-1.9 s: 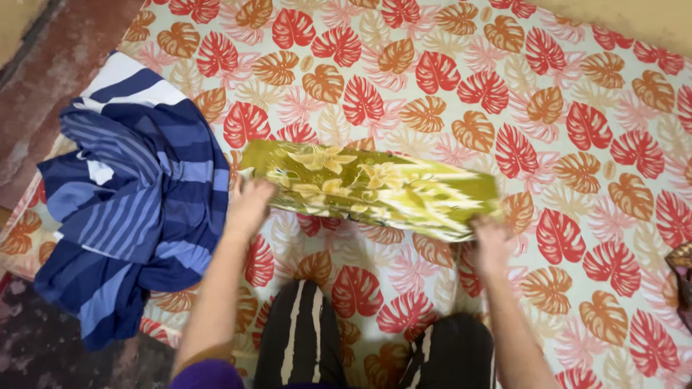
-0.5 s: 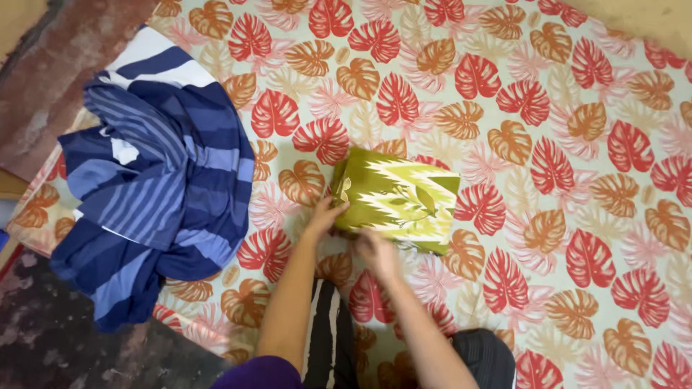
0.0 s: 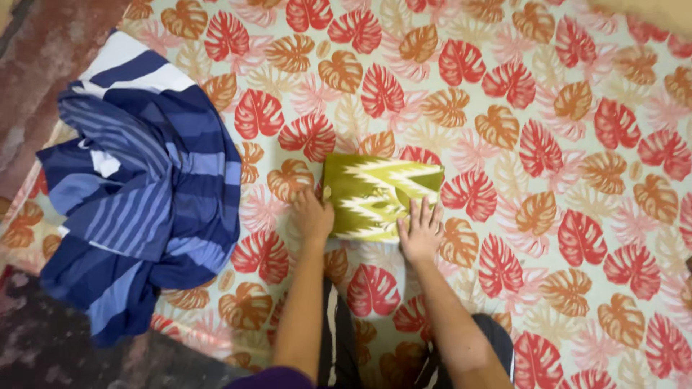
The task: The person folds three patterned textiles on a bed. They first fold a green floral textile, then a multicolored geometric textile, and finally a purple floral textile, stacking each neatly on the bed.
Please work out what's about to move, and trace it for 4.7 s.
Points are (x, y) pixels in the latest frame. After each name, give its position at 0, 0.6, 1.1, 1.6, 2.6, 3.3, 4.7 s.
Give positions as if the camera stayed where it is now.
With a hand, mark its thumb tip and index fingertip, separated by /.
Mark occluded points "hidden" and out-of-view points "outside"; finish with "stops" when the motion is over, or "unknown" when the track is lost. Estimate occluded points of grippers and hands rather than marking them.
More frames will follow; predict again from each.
green floral textile: (382, 198) (380, 185) (293, 49) (301, 54) (301, 97) stops
left hand: (330, 203)/(310, 195) (343, 197)/(337, 182) (288, 103)/(276, 100) (310, 98)/(307, 101) (423, 298)/(428, 297) (551, 333)/(552, 335) (489, 385)/(491, 336)
right hand: (399, 225)/(414, 204) (431, 202)/(438, 187) (417, 48)/(417, 38) (360, 182)/(375, 157) (477, 289)/(469, 284) outside outside/(526, 380)

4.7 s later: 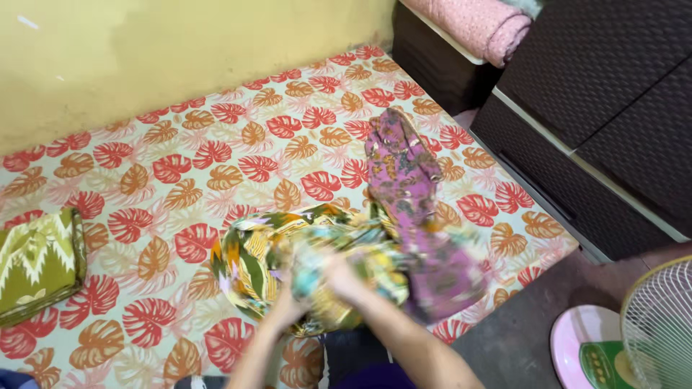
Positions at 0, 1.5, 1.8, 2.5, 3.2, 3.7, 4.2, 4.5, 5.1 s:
multicolored geometric textile: (314, 268) (303, 239) (293, 241) (298, 236) (238, 187) (233, 213) (215, 265) (220, 273) (164, 336)
purple floral textile: (416, 211) (423, 224) (406, 218) (437, 223) stops
left hand: (303, 275)/(285, 252) (251, 264)/(226, 242) (281, 292)/(241, 269) (283, 275)/(280, 282) (263, 176)/(256, 144) (165, 252)/(145, 236) outside (201, 302)/(189, 292) (268, 278)/(257, 258)
right hand: (320, 261)/(310, 251) (391, 284)/(394, 282) (420, 272)/(415, 265) (343, 257)/(339, 253) (264, 154)/(278, 148) (321, 112)/(331, 123) (448, 114)/(447, 117) (317, 190)/(324, 190) (259, 254)/(268, 239)

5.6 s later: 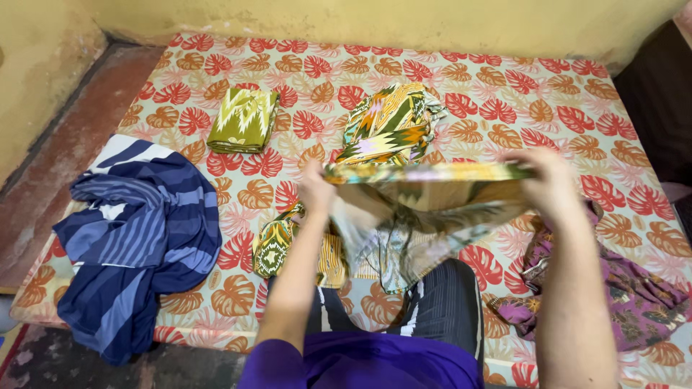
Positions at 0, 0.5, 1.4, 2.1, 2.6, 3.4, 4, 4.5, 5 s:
multicolored geometric textile: (378, 194) (376, 206) (362, 220) (376, 197) (358, 127) (377, 189) hidden (406, 101) (376, 244)
left hand: (321, 174)/(320, 171) (164, 195)/(166, 196) (155, 253)/(151, 254) (333, 198)/(332, 184) outside (184, 168)/(208, 186) unknown
right hand: (522, 184)/(512, 164) (644, 238)/(645, 233) (527, 267)/(524, 270) (463, 232)/(459, 236) outside/(669, 122) (577, 134)/(570, 146) unknown

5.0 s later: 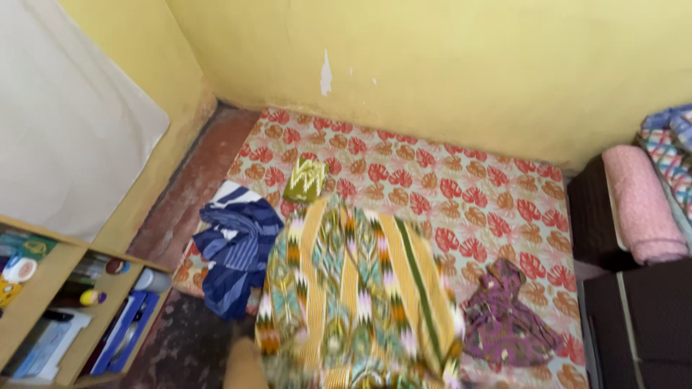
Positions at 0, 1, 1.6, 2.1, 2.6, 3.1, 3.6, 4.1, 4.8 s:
multicolored geometric textile: (360, 292) (435, 103) (388, 210) (375, 228) (363, 233) (362, 234) (360, 211) (371, 199) (373, 203)
left hand: (248, 277)/(239, 271) (231, 83)/(234, 73) (274, 235)/(276, 234) (247, 288)/(241, 289) (153, 247)/(152, 242) (195, 202)/(187, 202) (194, 157)/(190, 155) (300, 134)/(293, 118) (312, 150)/(304, 130)
right hand: (459, 279)/(465, 281) (666, 109)/(675, 98) (530, 258)/(535, 267) (504, 306)/(518, 310) (540, 291)/(536, 289) (529, 256)/(540, 260) (551, 221)/(557, 220) (471, 169)/(480, 160) (464, 181)/(473, 172)

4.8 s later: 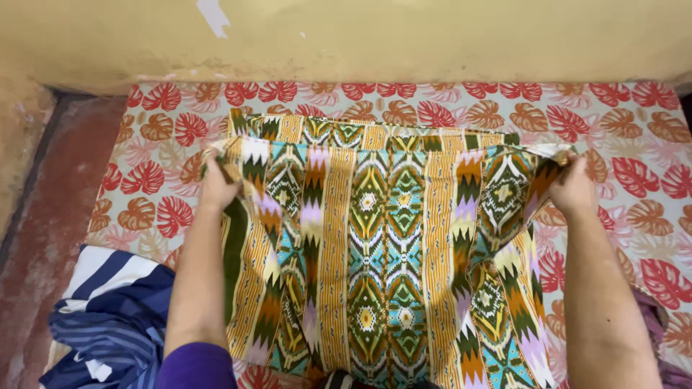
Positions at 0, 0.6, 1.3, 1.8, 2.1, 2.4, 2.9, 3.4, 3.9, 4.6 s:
multicolored geometric textile: (384, 249) (379, 214) (386, 211) (386, 220) (384, 223) (372, 232) (379, 238) (367, 240) (352, 242) (364, 249)
left hand: (241, 180)/(211, 144) (213, 120)/(158, 62) (254, 123)/(226, 90) (240, 108)/(237, 107) (246, 102)/(222, 81) (236, 209)/(223, 192) (208, 318)/(196, 307) (190, 307)/(183, 303) (169, 300)/(172, 300) (154, 329)/(156, 332)
right hand: (557, 175)/(574, 152) (547, 115)/(589, 90) (523, 115)/(558, 97) (530, 116)/(535, 117) (528, 104)/(537, 99) (486, 194)/(500, 172) (410, 332)/(410, 317) (358, 351)/(353, 331) (271, 385)/(261, 359) (303, 373)/(298, 357)

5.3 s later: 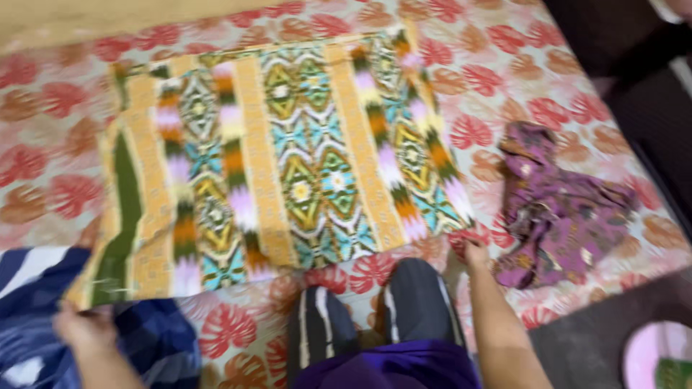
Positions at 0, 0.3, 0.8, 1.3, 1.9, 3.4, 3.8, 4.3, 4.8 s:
multicolored geometric textile: (276, 168) (290, 153) (295, 147) (299, 151) (316, 172) (316, 166) (318, 164) (313, 75) (269, 125)
left hand: (67, 299)/(74, 289) (209, 218)/(204, 221) (310, 220)/(303, 216) (289, 227)/(280, 228) (52, 318)/(37, 324) (349, 148)/(349, 143) (319, 53)/(318, 51) outside outside
right hand: (463, 237)/(462, 234) (466, 219)/(468, 216) (410, 217)/(412, 215) (463, 218)/(463, 217) (508, 223)/(521, 226) (343, 269)/(346, 252) (343, 301)/(347, 288) (523, 88)/(529, 79) (414, 176)/(406, 176)

